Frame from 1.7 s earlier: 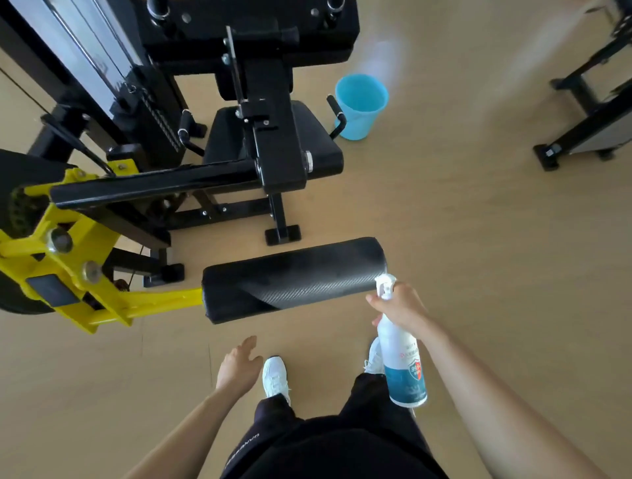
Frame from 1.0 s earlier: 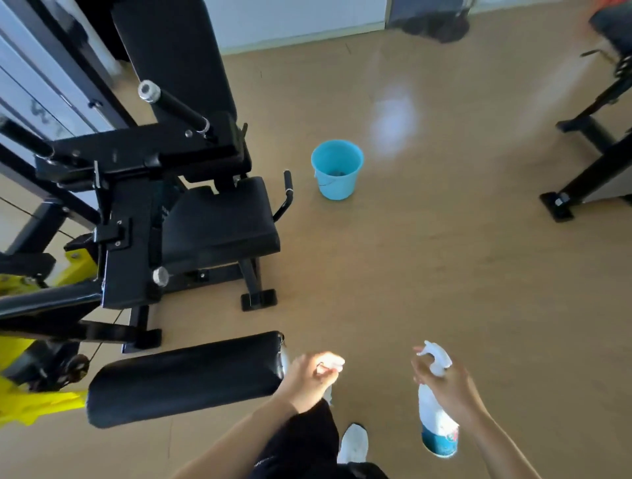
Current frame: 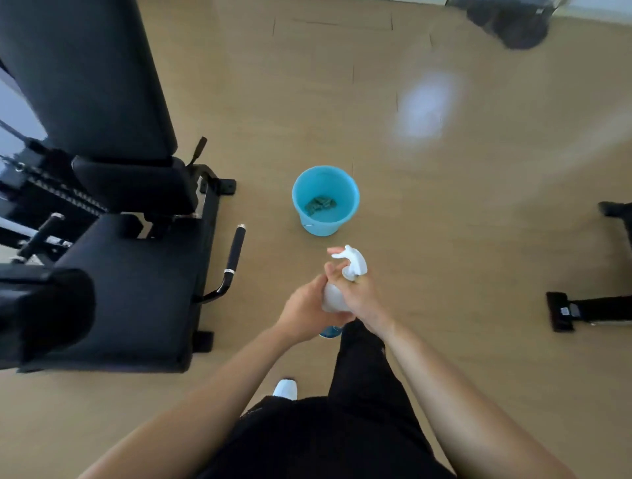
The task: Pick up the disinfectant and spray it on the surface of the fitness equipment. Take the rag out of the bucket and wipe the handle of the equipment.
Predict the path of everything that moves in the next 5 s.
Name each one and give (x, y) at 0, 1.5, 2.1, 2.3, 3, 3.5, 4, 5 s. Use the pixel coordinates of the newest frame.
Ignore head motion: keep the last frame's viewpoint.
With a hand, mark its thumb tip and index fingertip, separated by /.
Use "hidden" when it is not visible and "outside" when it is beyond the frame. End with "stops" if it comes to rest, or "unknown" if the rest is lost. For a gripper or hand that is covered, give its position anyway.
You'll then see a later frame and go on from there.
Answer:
white and teal spray bottle: (339, 294) (292, 241) stops
green and white striped rag: (321, 204) (321, 204) (316, 202) (317, 206) (320, 177) (308, 153) (287, 220) (228, 254)
left hand: (354, 317)/(343, 275) (297, 233)/(297, 238) (299, 207)/(297, 204) (300, 207)/(298, 201) (317, 187)/(306, 176) (312, 162)/(304, 167) (260, 241)/(263, 238) (219, 263)/(211, 262)
right hand: (324, 266)/(327, 257) (309, 222)/(305, 223) (318, 210)/(318, 204) (325, 215)/(325, 212) (322, 180)/(321, 177) (310, 156)/(306, 155) (288, 201)/(289, 201) (243, 250)/(244, 253)

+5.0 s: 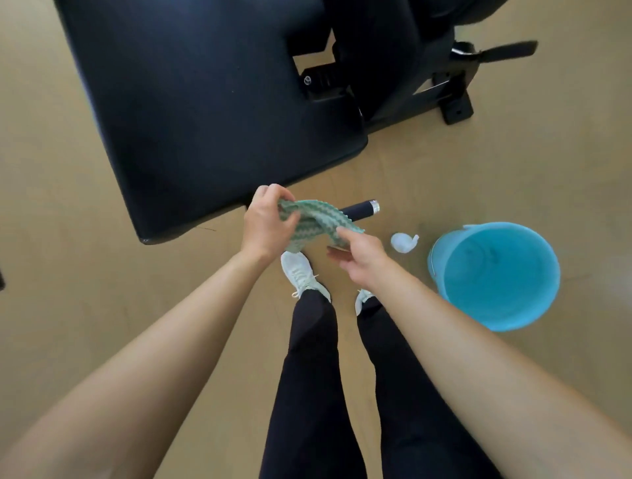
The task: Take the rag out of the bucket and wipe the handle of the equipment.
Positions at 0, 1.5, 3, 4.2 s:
green and white striped rag: (316, 220) (325, 221) (396, 200) (334, 213)
left hand: (293, 217)/(289, 204) (305, 226)/(309, 218) (357, 219)/(373, 196) (285, 229)/(288, 236)
right hand: (334, 234)/(334, 234) (314, 228)/(307, 226) (378, 209)/(380, 206) (333, 199)/(333, 209)

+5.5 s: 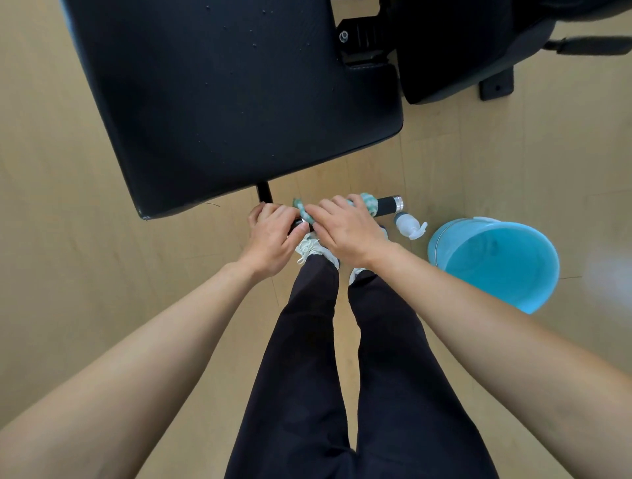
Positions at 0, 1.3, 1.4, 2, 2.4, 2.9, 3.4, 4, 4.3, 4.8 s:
green and white striped rag: (354, 202) (356, 200) (360, 193) outside outside outside outside outside outside outside
left hand: (304, 219)/(301, 225) (299, 217)/(303, 228) (300, 217)/(302, 229) outside outside outside outside outside outside outside
right hand: (315, 221)/(311, 213) (337, 214)/(339, 205) (360, 203)/(366, 205) outside outside outside outside outside outside outside

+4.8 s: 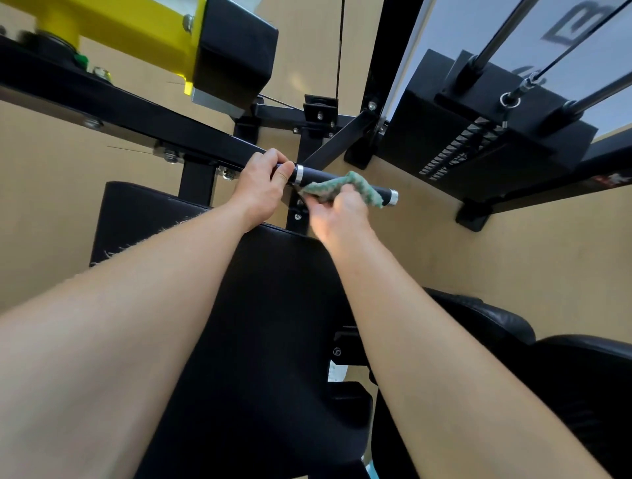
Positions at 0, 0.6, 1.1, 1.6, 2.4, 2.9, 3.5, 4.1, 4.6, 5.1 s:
green and white striped rag: (343, 186) (393, 194) (289, 152) (376, 190) (343, 167) (382, 191) (364, 253) outside hidden hidden
left hand: (288, 161)/(287, 167) (289, 162)/(288, 165) (289, 161)/(287, 163) (290, 162)/(286, 164) (290, 161)/(285, 164) (289, 161)/(285, 164) (303, 226)/(304, 207) outside unknown
right hand: (338, 180)/(332, 184) (397, 194)/(399, 197) (293, 149)/(290, 161) (311, 171)/(303, 158) (308, 207)/(305, 159) (329, 201)/(323, 169) (364, 260)/(369, 220) outside unknown

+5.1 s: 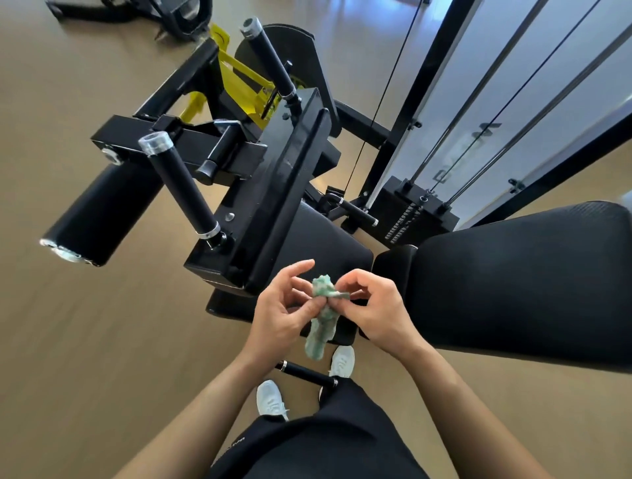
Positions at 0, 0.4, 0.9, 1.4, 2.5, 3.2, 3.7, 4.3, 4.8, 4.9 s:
green and white striped rag: (323, 314) (322, 314) (288, 292) (168, 173) (192, 188) (187, 204) (189, 214) (200, 229) (180, 188) (180, 189)
left hand: (320, 298)/(317, 270) (322, 298)/(307, 305) (241, 313)/(240, 314) (133, 184)/(117, 160) (194, 213)/(167, 181) (173, 194)/(185, 181) (181, 203)/(187, 185) (180, 227)/(172, 223) (154, 167)/(155, 154) (154, 165)/(155, 151)
right hand: (330, 300)/(333, 293) (335, 282)/(342, 285) (299, 224)/(301, 228) (205, 146)/(212, 103) (200, 206)/(187, 204) (183, 176)/(170, 180) (192, 192)/(173, 182) (219, 219)/(203, 205) (184, 159)/(155, 158) (183, 164)/(157, 166)

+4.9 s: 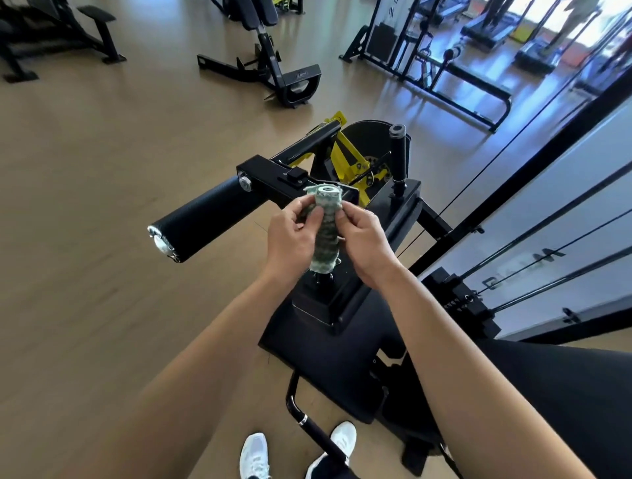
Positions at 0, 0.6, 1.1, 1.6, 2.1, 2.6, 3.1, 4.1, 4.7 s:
green and white striped rag: (326, 230) (324, 239) (325, 264) (417, 261) (410, 170) (394, 148) (401, 158) (397, 162) (396, 151)
left hand: (319, 208)/(319, 198) (320, 221)/(318, 207) (324, 266)/(322, 263) (416, 242)/(417, 242) (399, 154)/(396, 150) (391, 158)/(398, 147) (401, 160)/(402, 146) (397, 159)/(396, 153) (399, 145)/(399, 129)
right hand: (335, 213)/(318, 209) (332, 228)/(320, 222) (334, 263)/(325, 256) (421, 254)/(408, 234) (436, 160)/(439, 148) (394, 161)/(399, 139) (399, 166)/(394, 152) (400, 168)/(395, 161) (401, 150)/(396, 139)

